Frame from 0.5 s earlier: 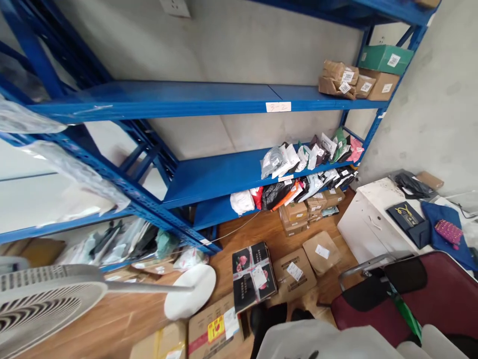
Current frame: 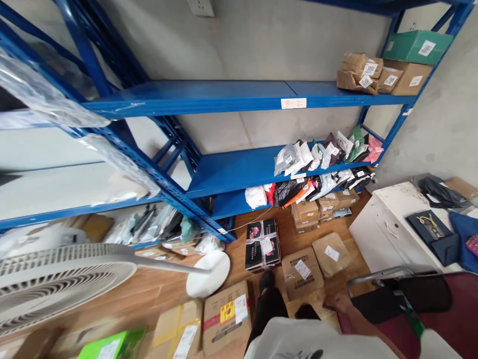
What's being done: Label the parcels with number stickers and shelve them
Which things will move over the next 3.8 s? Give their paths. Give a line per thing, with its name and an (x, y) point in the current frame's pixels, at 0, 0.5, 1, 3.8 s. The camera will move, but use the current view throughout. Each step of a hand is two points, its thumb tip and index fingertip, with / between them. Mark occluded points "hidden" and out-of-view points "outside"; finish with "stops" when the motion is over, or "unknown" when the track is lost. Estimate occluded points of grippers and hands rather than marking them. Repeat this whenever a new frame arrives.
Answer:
brown printed cardboard box labeled 5002: (302, 272) (302, 272) (302, 272) (273, 233)

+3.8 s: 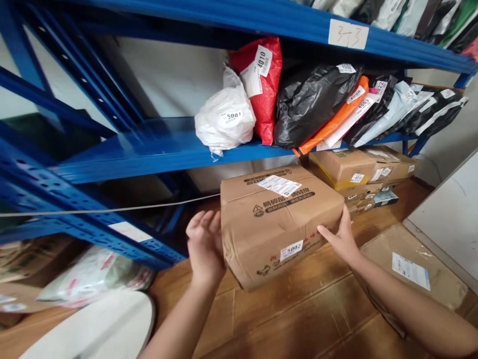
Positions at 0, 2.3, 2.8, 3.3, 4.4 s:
brown printed cardboard box labeled 5002: (280, 221) (281, 192) stops
cardboard box with red tape and fragile sticker: hidden hidden outside (225, 250) (226, 251)
right hand: (321, 226)/(336, 205) outside outside/(252, 333) (245, 270)/(245, 256) outside

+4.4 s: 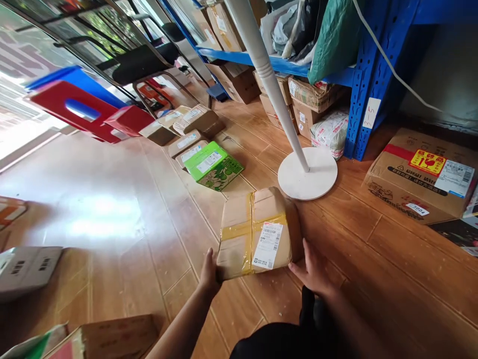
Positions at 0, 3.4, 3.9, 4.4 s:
cardboard box with yellow tape: (256, 232) (401, 131) hidden hidden
crumpled cardboard box: hidden hidden (456, 114) outside

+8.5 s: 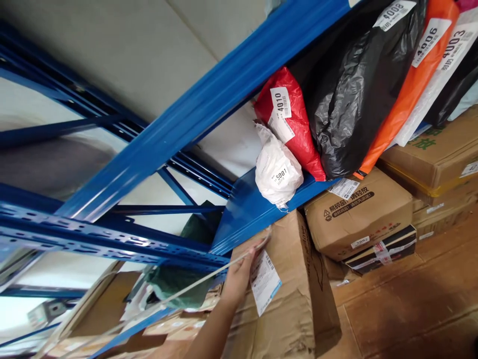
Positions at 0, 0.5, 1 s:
crumpled cardboard box: (280, 294) (281, 295) (279, 284)
left hand: (253, 245)/(260, 240) (274, 230)/(271, 226) (255, 297)/(251, 273)

